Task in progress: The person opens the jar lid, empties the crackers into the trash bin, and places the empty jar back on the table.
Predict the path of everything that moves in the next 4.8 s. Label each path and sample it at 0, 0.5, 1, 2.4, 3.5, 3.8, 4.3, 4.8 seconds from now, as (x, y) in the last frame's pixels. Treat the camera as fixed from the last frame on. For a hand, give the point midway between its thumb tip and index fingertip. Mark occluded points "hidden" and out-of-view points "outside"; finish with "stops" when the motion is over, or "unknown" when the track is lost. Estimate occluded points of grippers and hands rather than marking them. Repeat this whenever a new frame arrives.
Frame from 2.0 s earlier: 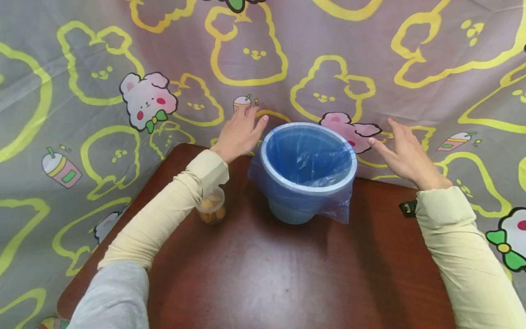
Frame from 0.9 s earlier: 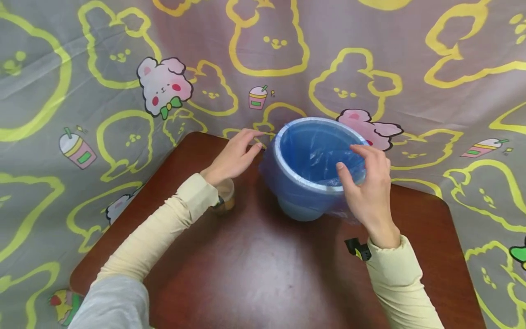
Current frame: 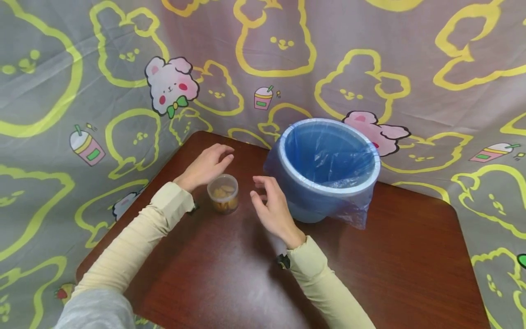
left hand: (233, 154) (222, 167) (225, 177) (226, 181) (224, 179) (225, 180) (227, 182) (231, 184)
right hand: (252, 186) (246, 187) (240, 187) (231, 187) (232, 188) (233, 188) (236, 189) (242, 190)

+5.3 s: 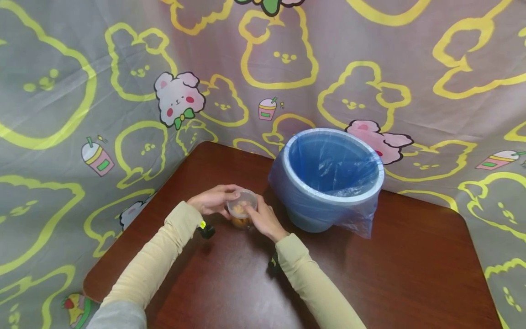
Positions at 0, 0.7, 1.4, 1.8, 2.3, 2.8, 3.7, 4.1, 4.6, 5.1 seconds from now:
clear plastic lidded jar of crackers: (242, 208) (250, 211) (258, 215) (261, 217) (264, 219) (265, 221) (270, 223) (273, 225) (277, 227) (281, 230)
left hand: (242, 195) (249, 197) (257, 202) (259, 204) (262, 205) (263, 206) (268, 208) (271, 210) (276, 213) (280, 216)
right hand: (248, 199) (255, 201) (263, 205) (266, 207) (270, 208) (272, 209) (276, 212) (280, 214) (284, 216) (288, 219)

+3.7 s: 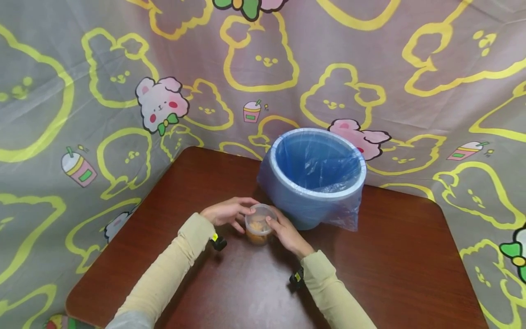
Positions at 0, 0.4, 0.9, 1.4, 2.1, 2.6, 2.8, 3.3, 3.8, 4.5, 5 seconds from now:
clear plastic lidded jar of crackers: (260, 224) (263, 225) (267, 228) (271, 230) (278, 236) (282, 239) (283, 240) (287, 241) (290, 243) (293, 246) (294, 246)
left hand: (257, 209) (261, 210) (265, 213) (269, 216) (275, 222) (279, 224) (280, 225) (284, 228) (288, 231) stops
right hand: (266, 213) (269, 214) (273, 216) (278, 218) (285, 224) (288, 226) (290, 227) (294, 229) (297, 232) stops

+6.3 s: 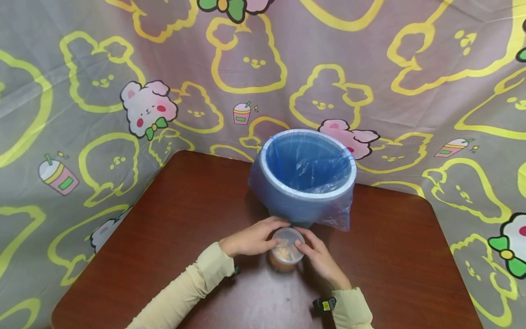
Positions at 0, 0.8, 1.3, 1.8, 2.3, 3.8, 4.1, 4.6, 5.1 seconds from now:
left hand: (285, 233) (286, 236) (290, 250) (290, 251) (289, 248) (290, 251) (290, 252) (287, 251) (286, 248)
right hand: (294, 235) (299, 244) (292, 251) stops

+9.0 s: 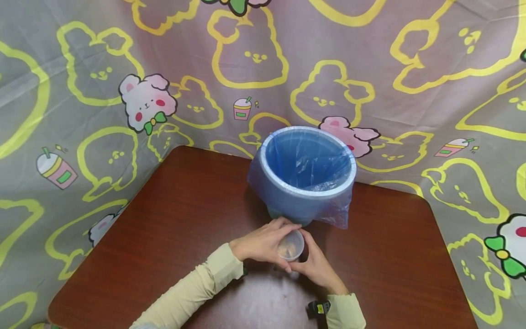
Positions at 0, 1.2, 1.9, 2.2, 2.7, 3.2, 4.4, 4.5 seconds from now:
left hand: (295, 249) (288, 246) (285, 245) (283, 245) (280, 243) stops

